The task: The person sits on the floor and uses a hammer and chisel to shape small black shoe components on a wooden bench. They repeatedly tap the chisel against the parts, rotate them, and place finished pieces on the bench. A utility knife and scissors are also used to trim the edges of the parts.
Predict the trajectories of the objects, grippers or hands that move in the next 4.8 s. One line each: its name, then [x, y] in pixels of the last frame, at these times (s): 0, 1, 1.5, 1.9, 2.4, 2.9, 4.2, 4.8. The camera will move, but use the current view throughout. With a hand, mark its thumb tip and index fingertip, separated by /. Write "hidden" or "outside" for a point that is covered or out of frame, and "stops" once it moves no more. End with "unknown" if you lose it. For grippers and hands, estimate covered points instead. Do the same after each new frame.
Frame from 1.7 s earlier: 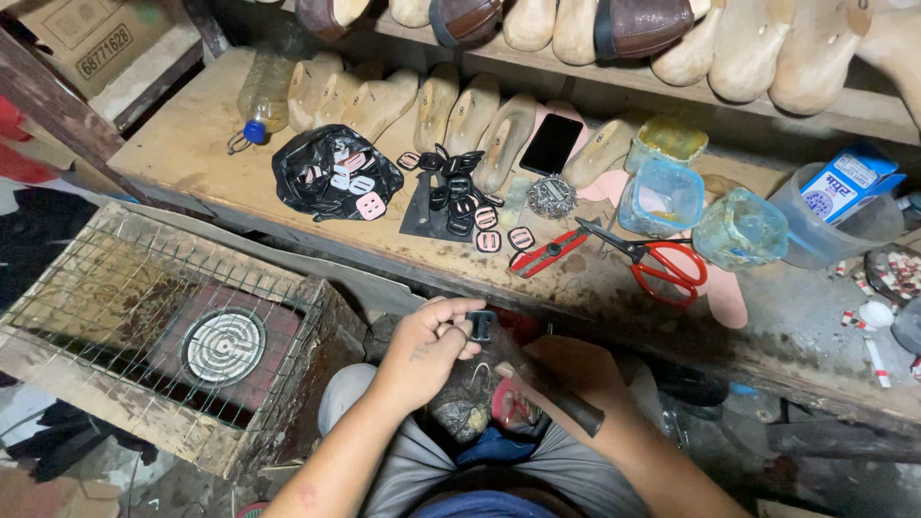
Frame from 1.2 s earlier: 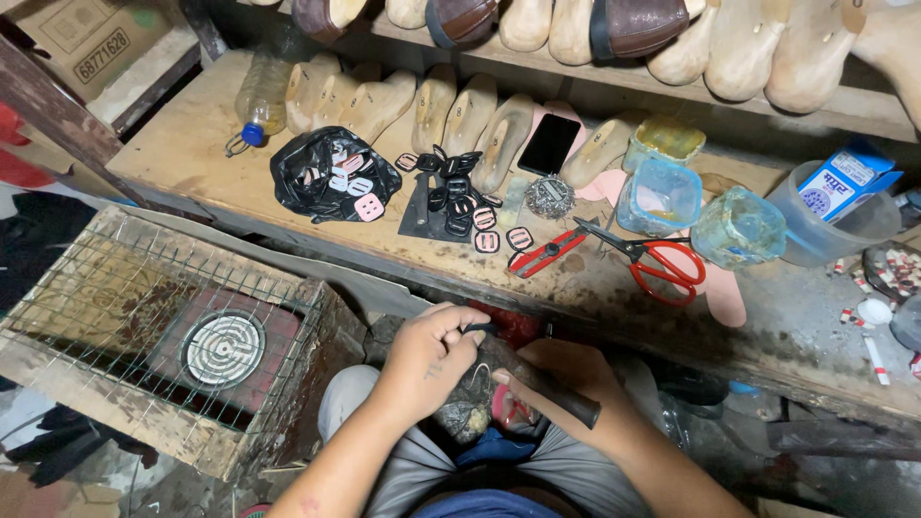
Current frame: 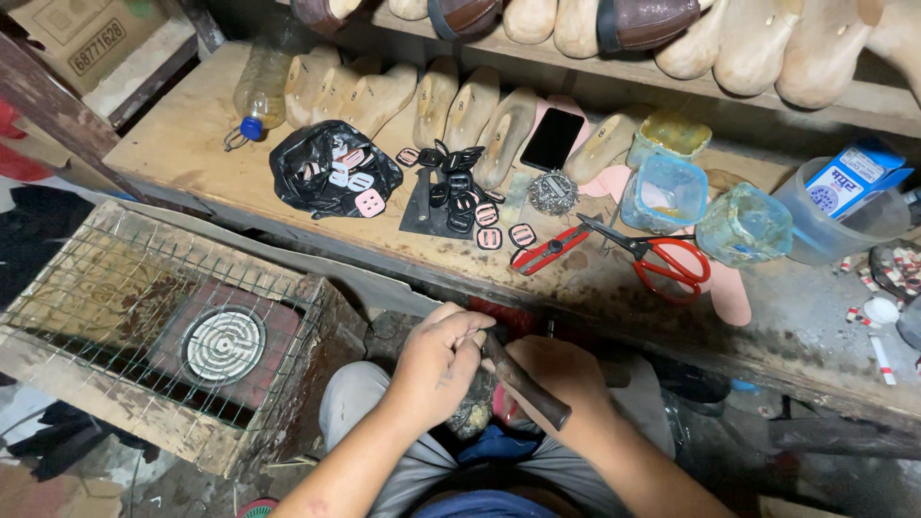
hammer with curved metal head: [524, 383] [515, 384] [527, 299] [507, 245] [504, 240] [497, 253] stops
small black buckle with pink back: [479, 338] [477, 336] [473, 261] [475, 264] [475, 264] [474, 266] [480, 275] [479, 276]
left hand: [470, 341]/[489, 326] [478, 339]/[485, 329] [467, 272]/[467, 271] [467, 277]/[466, 275] [464, 278]/[464, 275] [463, 280]/[463, 277] [473, 294]/[469, 281] [475, 295]/[474, 282]
right hand: [498, 382]/[514, 401] [495, 390]/[510, 399] [525, 322]/[535, 303] [501, 269]/[499, 254] [508, 265]/[503, 250] [492, 276]/[489, 264] [501, 279]/[500, 267] [492, 274]/[490, 260]

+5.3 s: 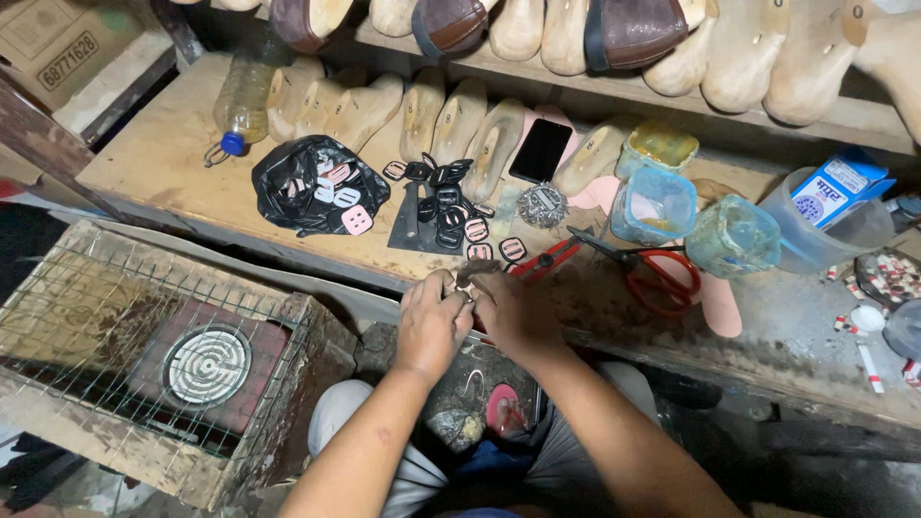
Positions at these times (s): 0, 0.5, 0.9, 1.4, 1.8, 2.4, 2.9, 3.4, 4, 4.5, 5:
hammer with curved metal head: [481, 272] [515, 286] [557, 282] [558, 280] [559, 277] [556, 279] [532, 284] [534, 300] [550, 269] [585, 297] [565, 339]
small black buckle with pink back: [463, 289] [460, 279] [461, 290] [447, 238] [452, 217] stops
small black buckle with pink back: [479, 252] [479, 252] [479, 252] [479, 252] [478, 254] [476, 273] [473, 279] [474, 280] [466, 289] [480, 305] [502, 344]
left hand: [467, 309]/[464, 300] [450, 291]/[451, 290] [442, 288]/[453, 292] [430, 235]/[431, 231] [481, 268]/[477, 243] [473, 287]/[474, 270] [475, 292]/[474, 278] [469, 291]/[475, 279] [462, 294]/[463, 272] [473, 310]/[477, 302] [494, 350]/[498, 343]
right hand: [478, 293]/[474, 277] [515, 292]/[517, 258] [573, 307]/[566, 279] [560, 305]/[563, 287] [563, 310]/[564, 277] [560, 311]/[565, 286] [554, 313]/[555, 300] [538, 311]/[533, 309] [562, 292]/[574, 280] [567, 319]/[559, 326] [522, 352]/[516, 360]

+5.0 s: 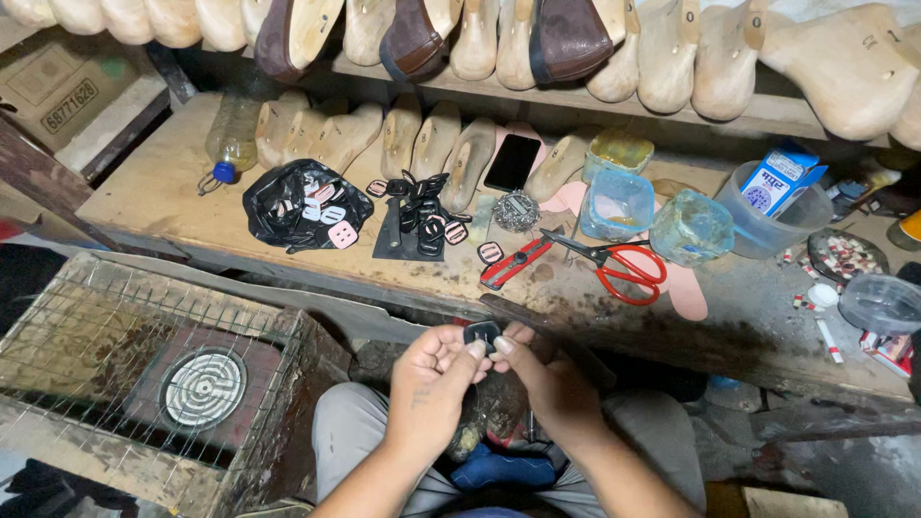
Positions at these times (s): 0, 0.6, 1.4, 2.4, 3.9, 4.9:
hammer with curved metal head: [544, 331] [524, 378] [531, 384] [556, 358] [548, 366] [553, 387]
small black buckle with pink back: [482, 335] [478, 336] [484, 339] [489, 351] [486, 358] [493, 369]
left hand: [477, 344]/[480, 338] [466, 355]/[470, 333] [465, 347]/[481, 328] [458, 374]/[452, 324] [479, 375]/[481, 348] [485, 391]/[492, 365]
right hand: [504, 346]/[500, 355] [502, 381]/[512, 385] [498, 385]/[491, 372] [517, 358]/[509, 358] [510, 368]/[514, 357] [520, 363]/[513, 369]

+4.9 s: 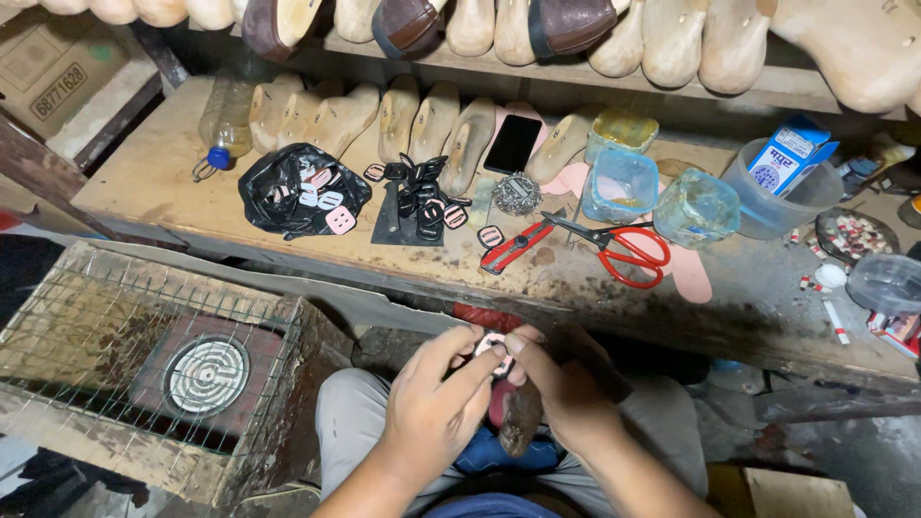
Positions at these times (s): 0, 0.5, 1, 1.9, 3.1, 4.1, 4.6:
hammer with curved metal head: [554, 371] [535, 398] [546, 380] [536, 396] [519, 420] [552, 397] [520, 406]
small black buckle with pink back: [494, 354] [471, 328] [486, 342] [492, 347] [466, 340] [468, 342] [479, 348]
left hand: [486, 376]/[492, 350] [456, 335]/[461, 320] [468, 355]/[472, 341] [473, 358]/[483, 350] [463, 341]/[464, 327] [455, 337]/[465, 317] [472, 354]/[483, 339]
right hand: [521, 348]/[514, 354] [496, 387]/[521, 405] [499, 383]/[510, 408] [494, 386]/[508, 407] [492, 404]/[512, 402] [505, 383]/[522, 390] [495, 387]/[508, 398]

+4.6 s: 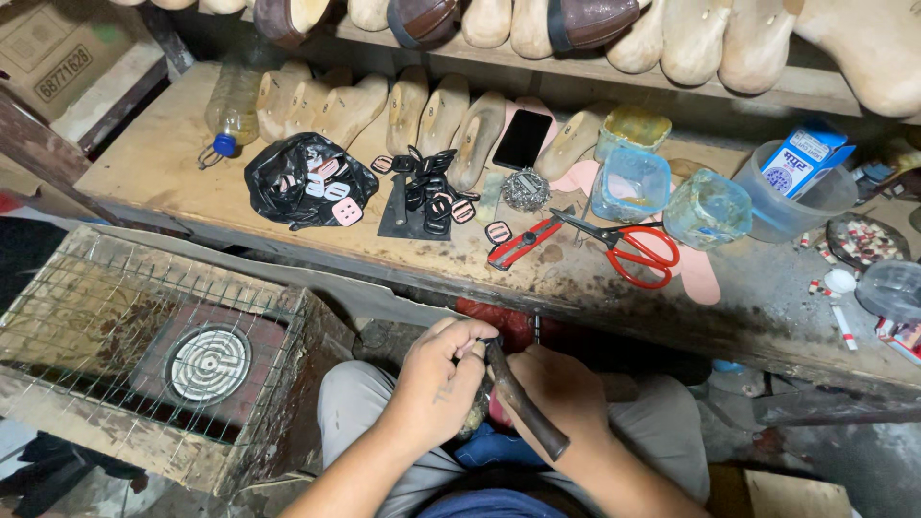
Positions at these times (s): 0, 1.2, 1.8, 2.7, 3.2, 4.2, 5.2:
hammer with curved metal head: [524, 403] [521, 409] [557, 365] [556, 355] [547, 366] [547, 365] [558, 360]
small black buckle with pink back: [485, 344] [482, 339] [497, 338] [486, 344] [483, 348] [481, 357] [496, 360]
left hand: [478, 350]/[489, 335] [464, 345]/[475, 329] [478, 369]/[483, 347] [477, 364]/[476, 326] [479, 375]/[477, 337] [481, 374]/[480, 334] [475, 366]/[487, 346]
right hand: [499, 383]/[512, 395] [494, 401]/[513, 400] [524, 338]/[513, 330] [523, 351]/[517, 331] [510, 364]/[500, 350] [508, 366]/[507, 342] [513, 357]/[514, 335]

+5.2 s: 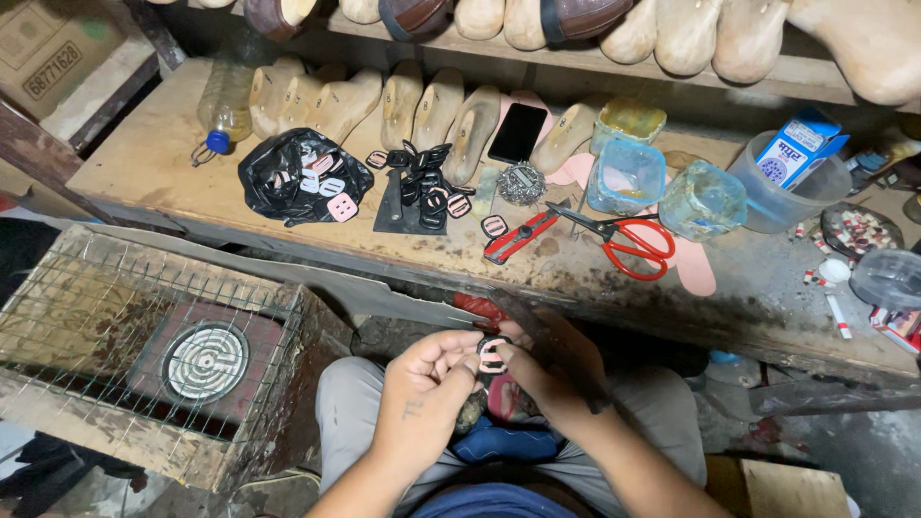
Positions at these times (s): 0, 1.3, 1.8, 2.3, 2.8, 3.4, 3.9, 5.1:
hammer with curved metal head: [555, 353] [537, 404] [532, 408] [586, 359] [514, 270] [489, 252] [483, 249] [537, 269]
small black buckle with pink back: [494, 354] [481, 332] [483, 349] [464, 341] [462, 275] [464, 273] stops
left hand: [473, 360]/[484, 340] [461, 349]/[466, 327] [461, 364]/[477, 336] [451, 334]/[458, 322] [455, 273]/[455, 275] [459, 261]/[455, 269] [457, 262]/[449, 254] [453, 275]/[451, 262]
right hand: [510, 350]/[511, 329] [490, 395]/[509, 395] [491, 391]/[503, 397] [535, 361]/[547, 375] [515, 300]/[510, 283] [483, 271]/[479, 255] [484, 272]/[480, 256] [547, 285]/[543, 249]

